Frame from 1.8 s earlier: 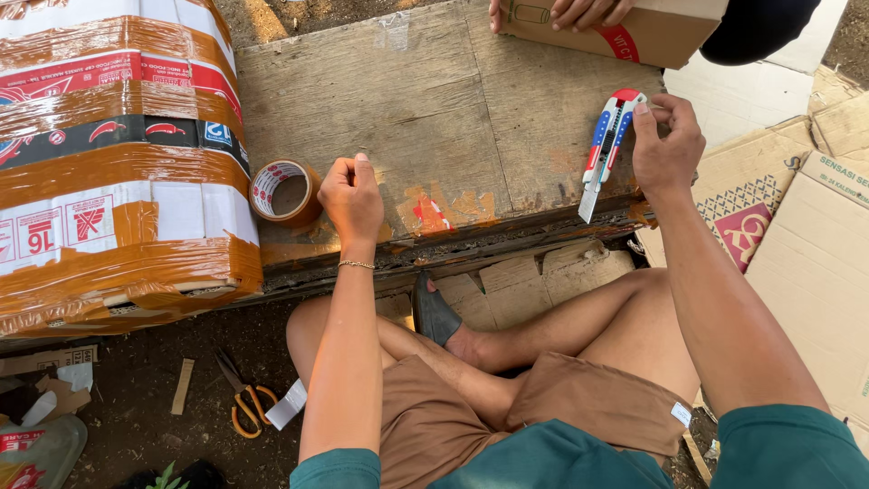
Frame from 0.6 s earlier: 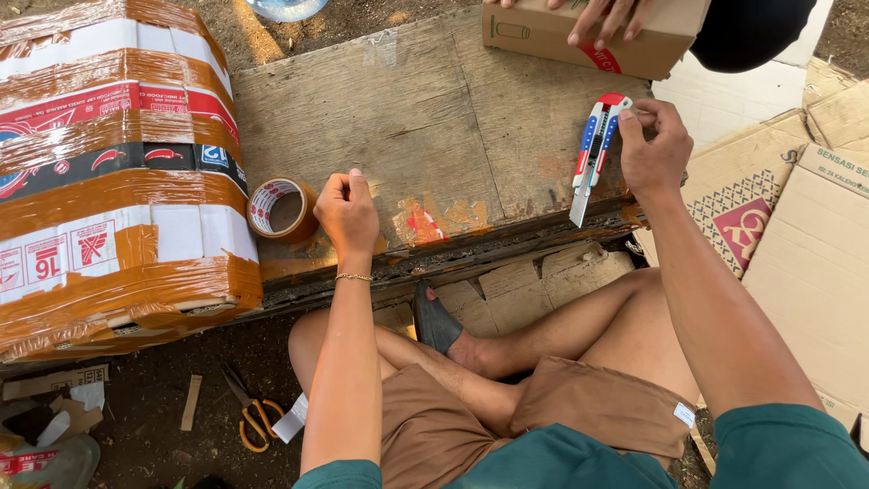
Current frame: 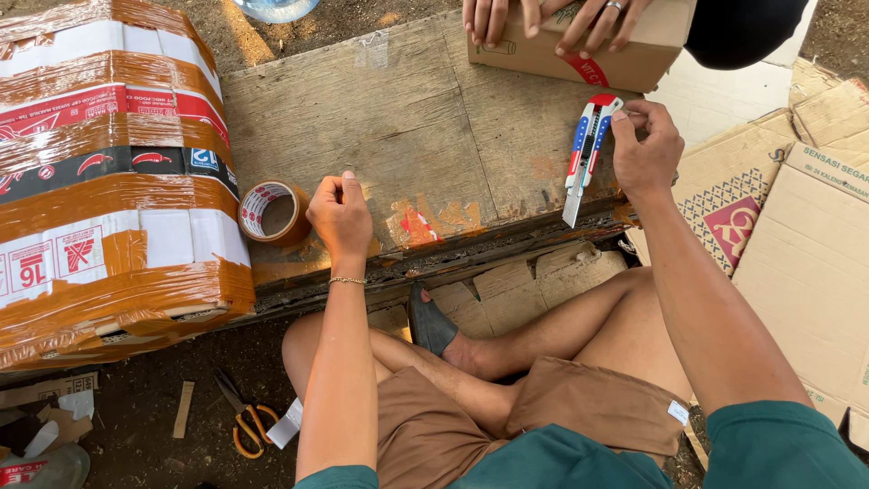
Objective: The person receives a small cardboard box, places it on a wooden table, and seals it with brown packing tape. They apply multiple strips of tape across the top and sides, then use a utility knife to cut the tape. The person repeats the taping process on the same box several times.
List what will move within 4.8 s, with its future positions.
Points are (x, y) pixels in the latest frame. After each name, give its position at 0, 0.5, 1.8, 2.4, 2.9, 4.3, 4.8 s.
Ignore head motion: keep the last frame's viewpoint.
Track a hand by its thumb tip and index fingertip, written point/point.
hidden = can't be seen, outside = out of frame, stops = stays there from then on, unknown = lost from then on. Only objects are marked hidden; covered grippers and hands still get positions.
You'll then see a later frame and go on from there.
small cardboard box: (580, 38) (580, 38) (580, 38) (580, 38) (580, 38) (580, 38) (614, 75)
red, white and blue utility knife: (589, 149) (589, 149) (580, 181) (598, 161) stops
left hand: (347, 172)/(354, 196) (350, 172)/(356, 194) (346, 168)/(352, 192) (346, 169)/(352, 193) (350, 171)/(355, 195) (551, 161)/(548, 17) (534, 144)/(540, 51)
right hand: (618, 115)/(628, 109) (625, 115)/(630, 111) (596, 192)/(566, 170) (613, 176)/(596, 156) (614, 177)/(598, 154) (599, 183)/(594, 158) (596, 180)/(591, 156)

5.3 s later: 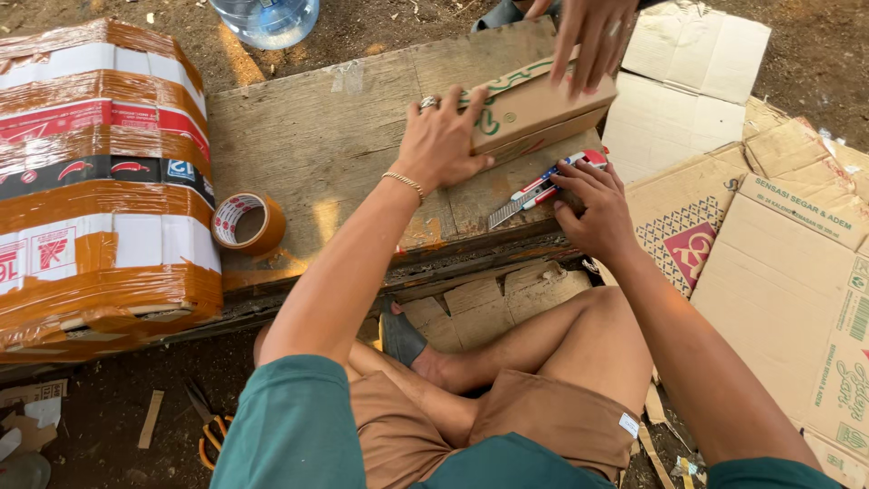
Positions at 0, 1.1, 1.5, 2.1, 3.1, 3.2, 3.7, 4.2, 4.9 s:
small cardboard box: (523, 114) (438, 166) (435, 169) (443, 151) (417, 195) (394, 205) (356, 198) (381, 183) (385, 194)
left hand: (490, 167)/(483, 91) (422, 217)/(413, 138) (418, 219)/(416, 140) (402, 189)/(338, 130) (384, 155)/(387, 176) (399, 149)/(388, 169) (415, 173)/(376, 153) (436, 185)/(440, 147) (435, 215)/(431, 141)
right hand: (560, 203)/(554, 179) (454, 209)/(432, 121) (454, 212)/(429, 125) (445, 191)/(429, 106) (396, 231)/(416, 142) (391, 239)/(416, 154) (401, 223)/(401, 181) (486, 217)/(488, 128) (477, 205)/(455, 141)

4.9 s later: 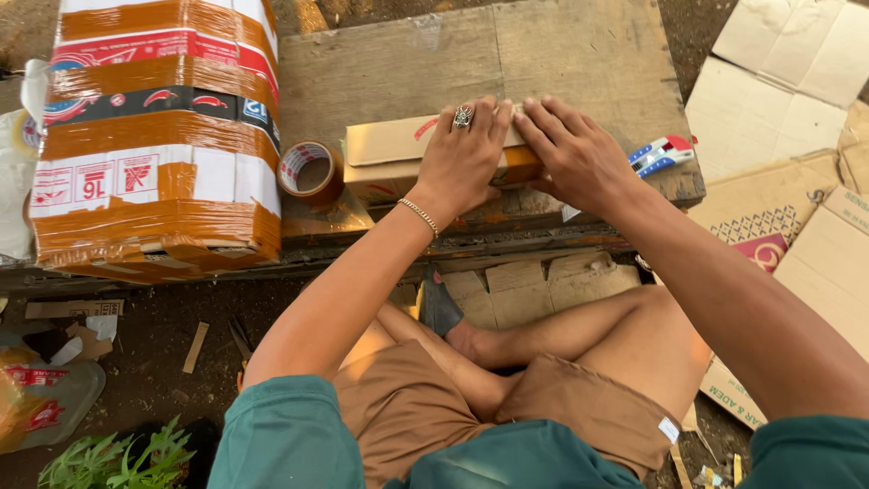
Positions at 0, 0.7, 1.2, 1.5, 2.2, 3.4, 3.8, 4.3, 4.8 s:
small cardboard box: (448, 159) (474, 152) (473, 163) (483, 156) (459, 151) (453, 159) (454, 158) (444, 162) (440, 161)
brown packing tape roll: (311, 173) (311, 173) (311, 173) (322, 173) outside (569, 42) (574, 27) (525, 6) (513, 32)
left hand: (490, 189)/(500, 110) (545, 143)/(542, 96) (572, 162)/(559, 137) (564, 153)/(554, 108) (506, 179)/(525, 105) (499, 165)/(545, 84) (506, 174)/(521, 104) (501, 164)/(509, 123) (505, 165)/(507, 135)
right hand: (535, 183)/(525, 113) (370, 131)/(357, 116) (342, 140)/(319, 123) (343, 164)/(334, 151) outside (559, 26)/(634, 16) (576, 28)/(605, 25) (548, 14)/(538, 22) (505, 61)/(549, 32)

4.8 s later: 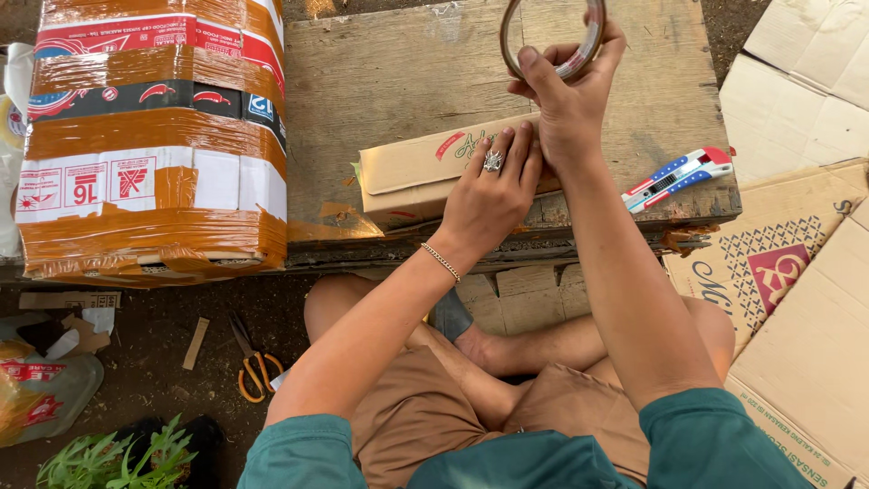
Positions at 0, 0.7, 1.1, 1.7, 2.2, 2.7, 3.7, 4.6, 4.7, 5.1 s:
brown packing tape roll: (553, 33) (534, 43) (514, 46) (490, 68) (489, 70) (482, 79) (475, 80) (493, 83) (503, 84) (510, 103)
left hand: (525, 170)/(529, 138) (510, 61)/outside (469, 56)/outside (479, 96)/(471, 22) (457, 60)/(460, 46) (453, 60)/(446, 51) (455, 69)/(443, 62) (445, 54)/(449, 56) (449, 57)/(453, 57) (462, 72)/(464, 65)
right hand: (532, 58)/(581, 27) (532, 70)/(556, 19) (496, 76)/(525, 47) (478, 100)/(506, 65) (478, 100)/(508, 72) (484, 105)/(502, 75) (476, 105)/(484, 63) (548, 68)/(519, 72) (553, 69)/(531, 77) (570, 65)/(527, 83)

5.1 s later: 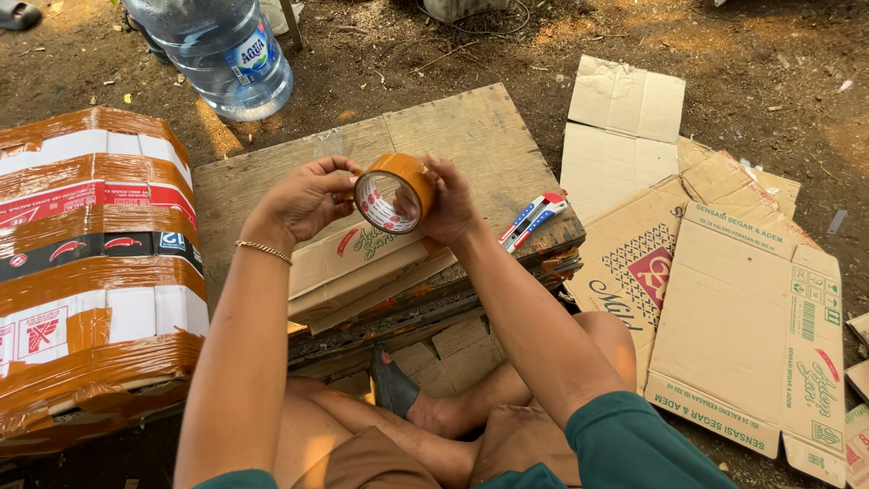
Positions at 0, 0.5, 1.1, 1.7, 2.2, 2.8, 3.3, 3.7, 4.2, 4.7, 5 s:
brown packing tape roll: (394, 193) (409, 165) (398, 181) (411, 185) (428, 167) (440, 188) (444, 189) (437, 194) (442, 192) (452, 186) (457, 193)
left hand: (352, 177)/(352, 172) (390, 133)/(402, 127) (388, 148)/(393, 133) (403, 148)/(420, 142) (413, 164)/(419, 152) (424, 170)/(418, 141) (421, 195)/(418, 198) (410, 193)/(409, 201) (420, 176)/(418, 177) (437, 187)/(429, 188) (436, 183)/(430, 183)
right hand: (430, 157)/(403, 176) (449, 155)/(430, 151) (399, 185)/(397, 163) (409, 225)/(409, 188) (428, 172)/(422, 179) (434, 179)/(431, 187) (446, 181)/(438, 188) (436, 190)/(430, 196) (444, 187)/(436, 195) (450, 177)/(439, 189) (448, 176)/(444, 197)

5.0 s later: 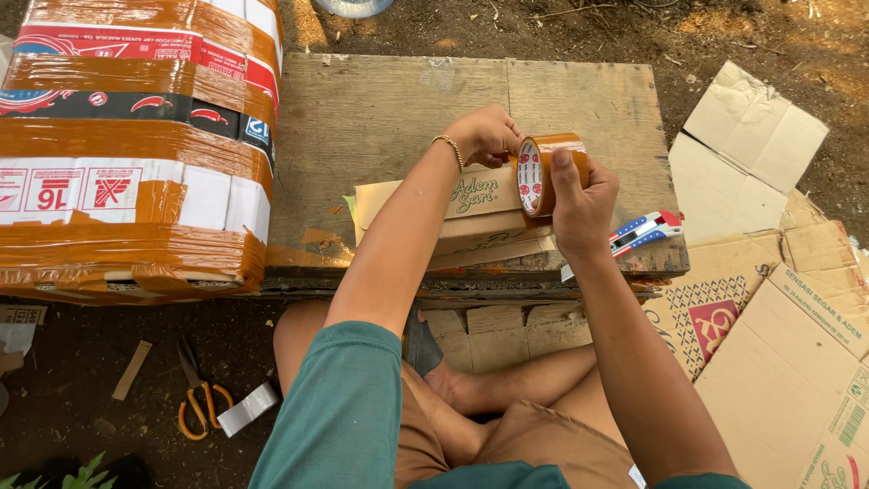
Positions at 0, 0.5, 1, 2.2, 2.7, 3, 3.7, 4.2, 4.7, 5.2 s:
brown packing tape roll: (553, 174) (549, 180) (543, 178) (546, 170) (550, 167) (550, 167) (550, 175) (542, 266) (531, 270) (539, 201)
left hand: (527, 153)/(521, 151) (525, 159)/(518, 157) (515, 166)/(507, 164) (502, 256)/(493, 183) (468, 231)/(488, 170) (486, 220)/(494, 173) (485, 241)/(495, 154) (479, 243)/(495, 155) (487, 251)/(488, 160) (489, 224)/(462, 188)
right hand: (564, 155)/(544, 176) (564, 161)/(551, 186) (557, 165)/(541, 180) (558, 155)/(537, 173) (559, 149)/(541, 164) (558, 150)/(543, 170) (558, 156)/(540, 165) (551, 237)/(534, 248) (541, 246)/(524, 253) (541, 172)/(525, 182)

